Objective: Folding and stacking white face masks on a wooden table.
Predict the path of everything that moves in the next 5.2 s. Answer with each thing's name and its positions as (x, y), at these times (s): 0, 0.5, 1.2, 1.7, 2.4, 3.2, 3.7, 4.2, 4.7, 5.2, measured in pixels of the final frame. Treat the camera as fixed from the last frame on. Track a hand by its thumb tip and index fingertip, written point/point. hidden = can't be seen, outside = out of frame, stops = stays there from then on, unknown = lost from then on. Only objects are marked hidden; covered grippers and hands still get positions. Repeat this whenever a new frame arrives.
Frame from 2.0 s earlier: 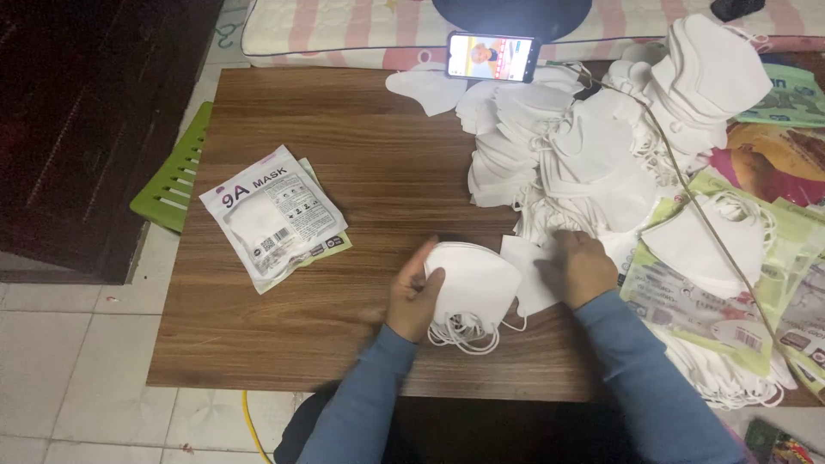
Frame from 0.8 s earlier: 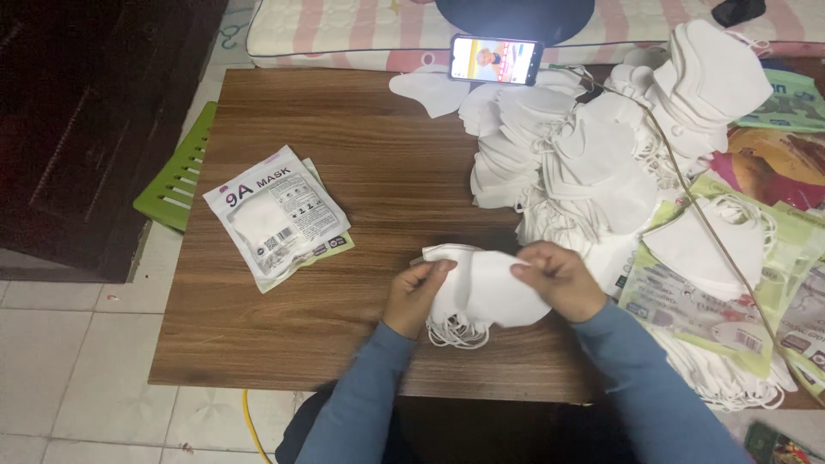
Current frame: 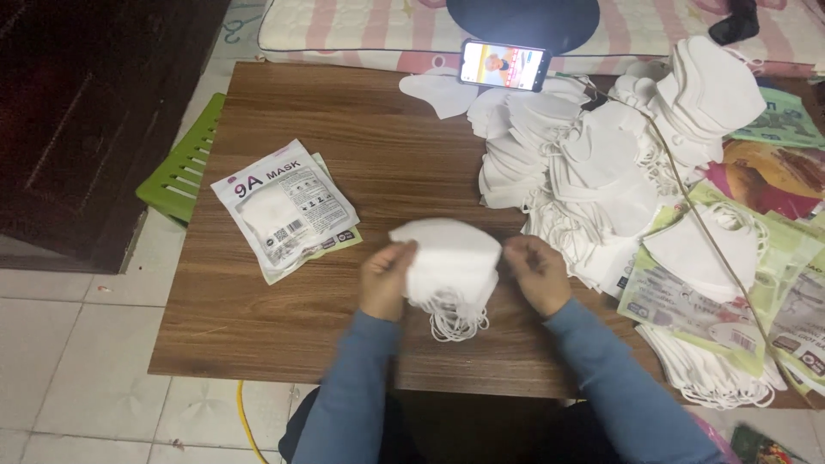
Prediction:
stack of white face masks: (449, 260) (424, 245) (461, 269) (462, 270) (454, 276) (474, 283) (475, 282) (470, 281) (454, 278) (474, 284)
small bundle of white face masks: hidden (462, 296) (526, 245) (539, 242) stops
white face mask: hidden hidden hidden (531, 241) (496, 279) hidden hidden hidden hidden hidden
white face mask: hidden hidden hidden hidden hidden hidden (535, 244) (536, 249) (497, 277) (482, 284)
left hand: (419, 243)/(423, 246) (390, 228)/(393, 232) (434, 251)/(436, 249) (433, 253)/(435, 251) (442, 257)/(441, 257) (447, 263)/(451, 262) (449, 264)/(451, 263) (443, 262)/(446, 261) (440, 257)/(443, 256) (450, 264)/(450, 261)
right hand: (505, 250)/(507, 244) (462, 290)/(479, 266) (557, 243)/(555, 229) (557, 247)/(553, 226) (506, 272)/(508, 266) (520, 252)/(530, 238) (551, 258)/(560, 230) (567, 239)/(567, 228) (510, 261)/(512, 256) (494, 271)/(498, 266)

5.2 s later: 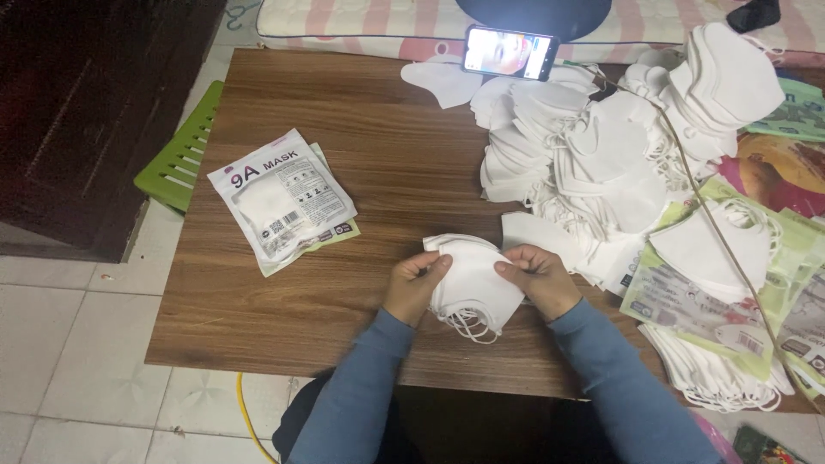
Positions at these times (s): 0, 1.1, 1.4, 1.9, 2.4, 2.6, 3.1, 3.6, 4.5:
white face mask: hidden hidden hidden (529, 243) (531, 244) (544, 238) (491, 279) (485, 282) (486, 284)
right hand: (494, 266)/(498, 262) (548, 256)/(560, 224) (550, 256)/(556, 225) (552, 244)/(551, 230) (557, 240)/(556, 233) (577, 227)/(584, 221) (507, 258)/(508, 254) (500, 267)/(502, 261) (498, 268)/(500, 262)

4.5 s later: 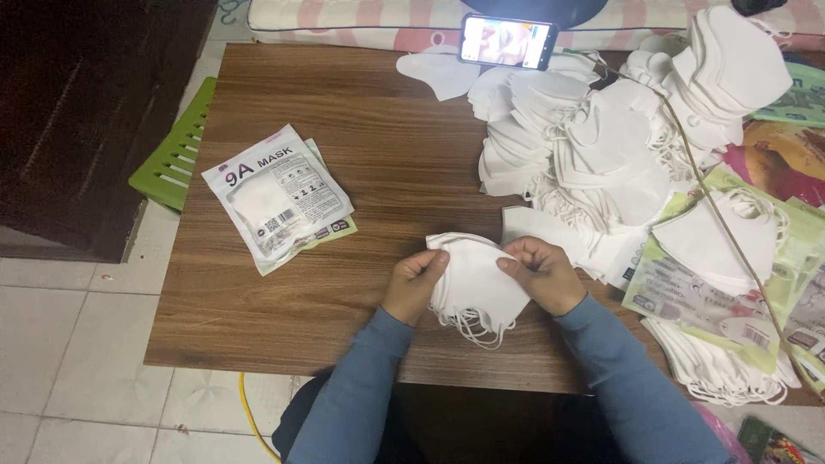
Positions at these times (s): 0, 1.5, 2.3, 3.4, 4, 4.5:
white face mask: hidden (529, 239) (496, 280) hidden hidden hidden
right hand: (497, 263)/(499, 256) (547, 238)/(547, 225) (508, 261)/(507, 257) (543, 243)/(554, 215) (548, 244)/(545, 216) (573, 223)/(577, 215)

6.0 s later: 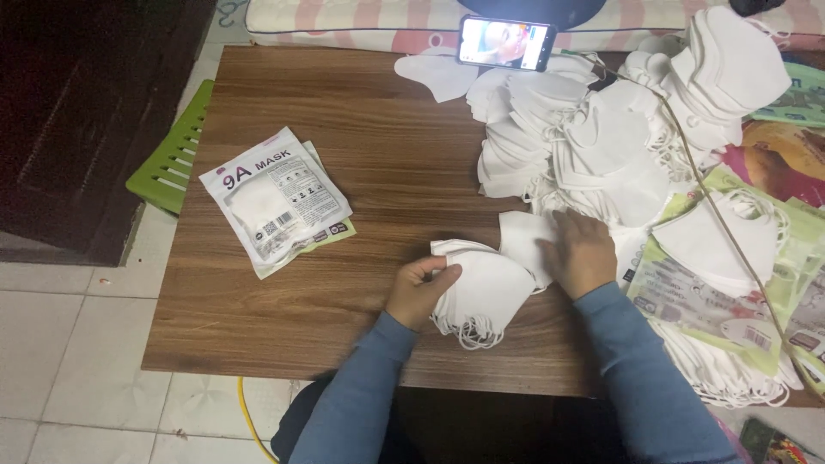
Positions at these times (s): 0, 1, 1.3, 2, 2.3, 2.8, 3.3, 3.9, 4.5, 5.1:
stack of white face masks: (482, 286) (477, 284) (471, 280) (479, 287) (480, 280) (479, 281) (466, 280) (480, 284) (481, 287) (412, 229)
white face mask: (526, 241) (539, 235) (544, 252) (490, 284) hidden hidden hidden hidden hidden hidden
white face mask: hidden hidden hidden (524, 234) (524, 234) (526, 240) (535, 255) (488, 281) (489, 285) hidden
left hand: (461, 269)/(458, 263) (456, 259)/(459, 259) (452, 254)/(458, 250) (468, 262)/(469, 253) (455, 256)/(458, 251) (453, 256)/(456, 249) (451, 257)/(452, 249) (462, 259)/(462, 250) (466, 264)/(466, 252) (369, 224)/(371, 216)
right hand: (543, 240)/(555, 212) (573, 223)/(579, 217) (567, 228)/(571, 217) (504, 262)/(505, 257) (542, 239)/(550, 227) (545, 241)/(550, 228) (547, 241)/(550, 232) (504, 266)/(506, 265) (502, 270)/(501, 267) (459, 276)/(481, 237)

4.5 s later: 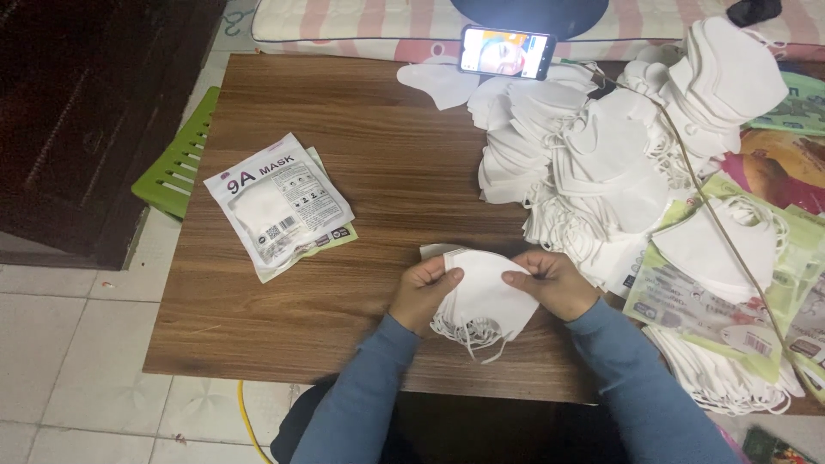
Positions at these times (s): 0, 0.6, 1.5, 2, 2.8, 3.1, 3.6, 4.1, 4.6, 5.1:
stack of white face masks: (482, 294) (413, 236) (443, 264) (448, 269) (467, 275) (460, 271) stops
small bundle of white face masks: hidden (461, 282) (553, 245) stops
white face mask: hidden hidden (528, 234) (518, 246) (471, 273) hidden hidden hidden hidden hidden
left hand: (467, 270)/(467, 259) (371, 230)/(372, 223) (414, 243)/(414, 234) (427, 249)/(428, 239) (444, 255)/(443, 243) (433, 250)/(432, 241) stops
right hand: (502, 277)/(501, 273) (460, 282)/(482, 244) (551, 242)/(558, 216) (540, 235)/(543, 229) (491, 264)/(493, 262) (515, 250)/(528, 228) (546, 248)/(552, 222) (547, 253)/(551, 233) stops

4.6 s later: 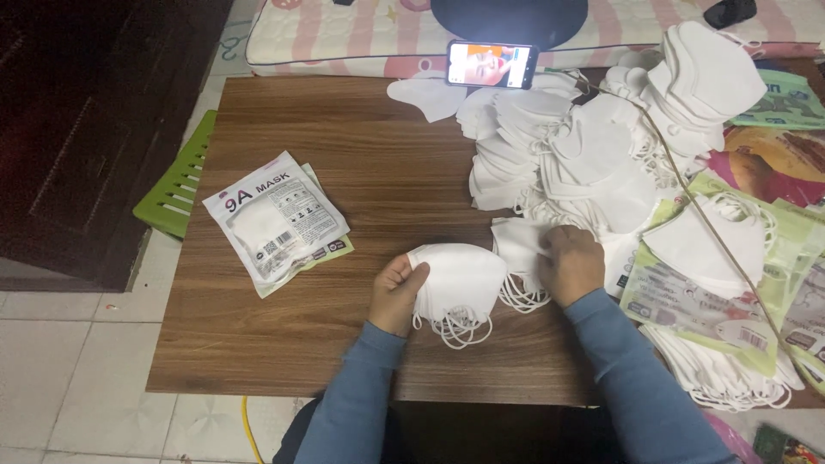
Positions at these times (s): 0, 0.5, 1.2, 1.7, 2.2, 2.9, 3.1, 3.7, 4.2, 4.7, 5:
stack of white face masks: (456, 281) (456, 281) (454, 282) (448, 283) (466, 291) (470, 293) (466, 293) (463, 288) (440, 330) stops
white face mask: (521, 245) (518, 245) (527, 243) (511, 276) (478, 288) hidden hidden hidden hidden hidden hidden
left hand: (429, 263)/(430, 254) (430, 263)/(429, 253) (429, 263)/(430, 255) (435, 266)/(435, 256) (443, 268)/(443, 257) (462, 281)/(456, 264) (452, 278)/(453, 266) (449, 284)/(452, 269) (426, 342)/(430, 323) stops
right hand: (544, 257)/(547, 244) (541, 254)/(541, 241) (566, 228)/(565, 223) (526, 255)/(522, 246) (499, 266)/(497, 259) (492, 266)/(489, 258) (487, 263)/(495, 247) (493, 232)/(497, 220) (504, 131)/(545, 96) (513, 117)/(536, 74) (492, 135)/(488, 117)

